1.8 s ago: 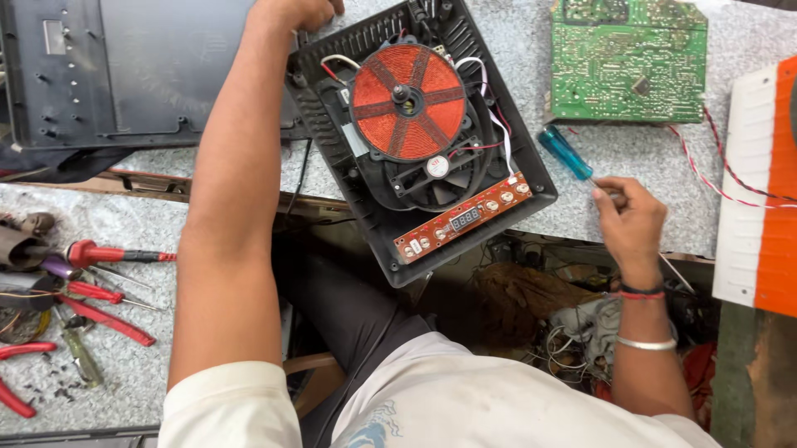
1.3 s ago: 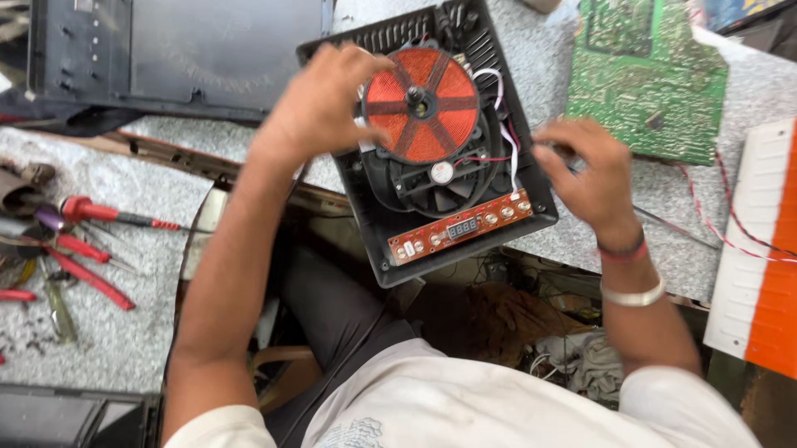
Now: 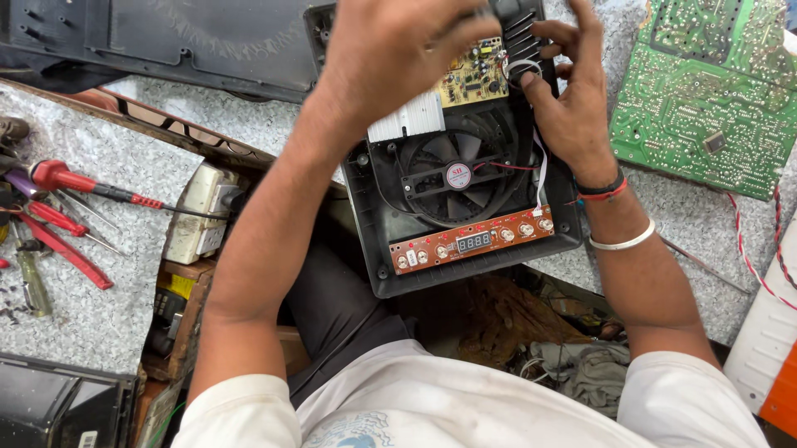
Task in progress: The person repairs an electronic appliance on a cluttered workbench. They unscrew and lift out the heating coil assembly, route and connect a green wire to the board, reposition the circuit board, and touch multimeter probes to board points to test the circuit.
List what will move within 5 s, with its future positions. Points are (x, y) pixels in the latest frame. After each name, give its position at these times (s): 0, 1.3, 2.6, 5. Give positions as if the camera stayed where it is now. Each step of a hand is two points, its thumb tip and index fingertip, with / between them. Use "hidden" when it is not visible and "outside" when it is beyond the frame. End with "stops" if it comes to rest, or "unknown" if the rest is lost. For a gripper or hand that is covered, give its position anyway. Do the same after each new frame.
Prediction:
left hand: (483, 32)/(475, 11) (392, 38)/(381, 34) (378, 52)/(375, 52) (382, 105)/(390, 74)
right hand: (534, 86)/(566, 14) (536, 73)/(534, 39) (542, 80)/(537, 54) unknown

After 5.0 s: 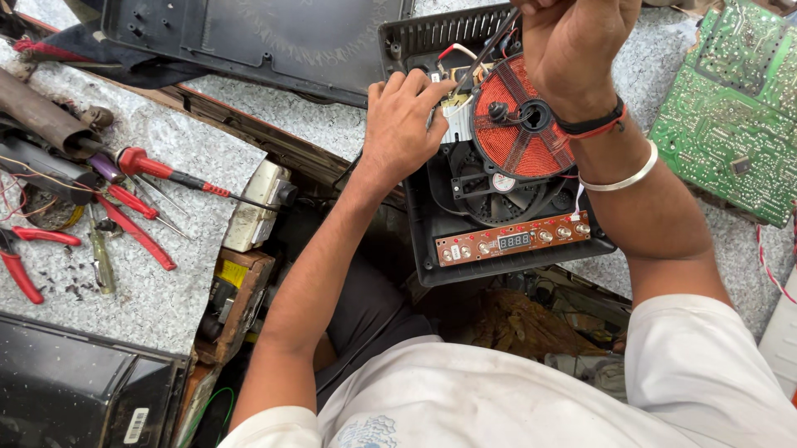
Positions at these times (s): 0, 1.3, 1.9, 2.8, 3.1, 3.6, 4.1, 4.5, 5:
teal-handled screwdriver: hidden (542, 31) (513, 17) (502, 1) outside (502, 2) outside (496, 8) (513, 34)
left hand: (438, 112)/(449, 85) (486, 70)/(500, 47) (480, 52)/(481, 41) (489, 50)/(452, 50) (481, 69)/(483, 40) (478, 58)/(479, 46) (480, 56)/(467, 53) (487, 62)/(458, 62) (496, 67)/(464, 63)

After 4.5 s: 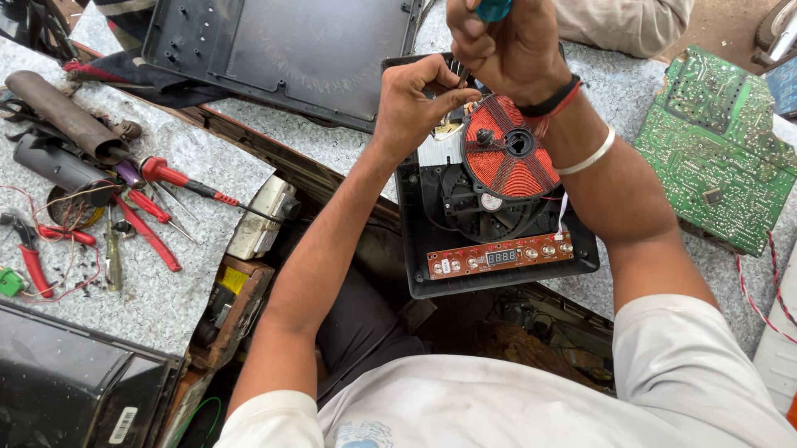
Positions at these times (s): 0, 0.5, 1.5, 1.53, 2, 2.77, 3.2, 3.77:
teal-handled screwdriver: (477, 44) (484, 63) (512, 47) (513, 45) (480, 44) (489, 39) stops
left hand: (477, 94)/(452, 93) (485, 98)/(457, 94) (473, 102)/(473, 93) (473, 102)/(472, 94) (474, 96)/(450, 97) (467, 102)/(474, 89) (465, 103)/(466, 92) (473, 99)/(452, 97)
right hand: outside/(485, 14) (529, 14)/(521, 33) outside/(545, 22) outside/(550, 21) outside/(517, 18) outside/(527, 5) outside/(508, 19) (567, 3)/(582, 18)

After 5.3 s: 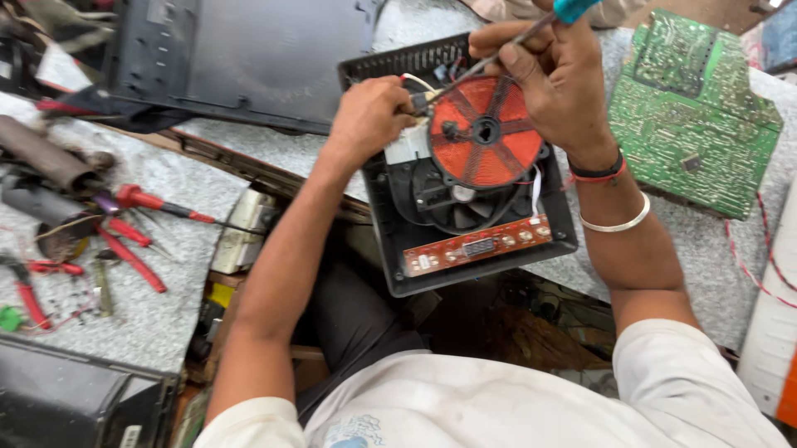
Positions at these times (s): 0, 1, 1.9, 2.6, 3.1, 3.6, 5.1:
teal-handled screwdriver: (517, 41) (597, 99) (580, 263) stops
round copper heating coil: (486, 129) (486, 129) (481, 135) (477, 90) (457, 62) (477, 56) hidden
black power cord with plug: hidden (330, 175) hidden hidden hidden hidden (316, 229)
left hand: (413, 124)/(403, 116) (324, 86)/(318, 80) (417, 158)/(420, 94) (403, 141)/(408, 87) (395, 62)/(384, 62) (393, 44)/(385, 35) (315, 233)/(332, 254)
right hand: (510, 44)/(512, 15) (576, 106)/(607, 113) (515, 113)/(541, 101) (542, 35)/(531, 44) (549, 34)/(536, 42) (550, 29)/(547, 48) (353, 320)/(356, 296)

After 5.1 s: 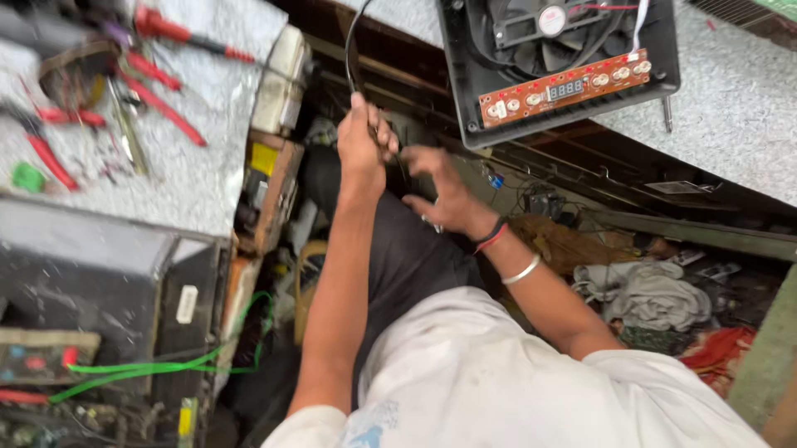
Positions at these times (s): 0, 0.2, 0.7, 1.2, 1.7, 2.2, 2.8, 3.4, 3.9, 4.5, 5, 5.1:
black power cord with plug: (356, 93) (356, 94) (342, 131) (314, 114) (280, 63) (402, 41) (361, 40) (356, 44) (358, 48) (359, 46) (368, 38) (368, 38)
left hand: (355, 98)/(375, 124) (343, 99)/(361, 123) (317, 108)/(338, 125) (299, 98)/(320, 111) (353, 104)/(302, 81) (430, 192)/(419, 145) (373, 164)/(376, 156) (342, 179)/(335, 173) (337, 174)/(334, 168) (322, 164)/(323, 159) (311, 164)/(316, 162) (311, 162)/(316, 159)
right hand: (402, 195)/(409, 164) (393, 204)/(400, 186) (454, 207)/(456, 216) (431, 168)/(440, 155) (406, 168)/(412, 166) (440, 188)/(441, 175) (391, 139)/(372, 129) (312, 114)/(321, 116) (295, 119)/(317, 116) (292, 120)/(309, 118) (329, 150)/(339, 133) (335, 159)/(341, 143)

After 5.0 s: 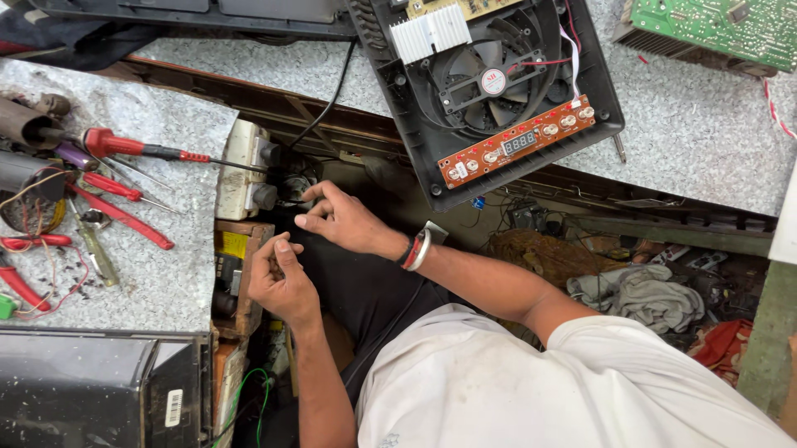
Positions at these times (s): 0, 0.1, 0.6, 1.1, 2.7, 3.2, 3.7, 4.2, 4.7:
green test lead with red probe: (249, 386) (249, 386) (249, 386) (249, 386) outside (341, 371) (427, 209) (467, 205) (496, 195)
left hand: (281, 241)/(287, 235) (281, 239)/(286, 233) (250, 272)/(253, 266) (223, 297)/(226, 288) outside unknown
right hand: (299, 221)/(307, 199) (306, 229)/(311, 209) (294, 228)/(296, 230) (182, 212)/(182, 204) outside (482, 176)/(487, 162) outside outside outside

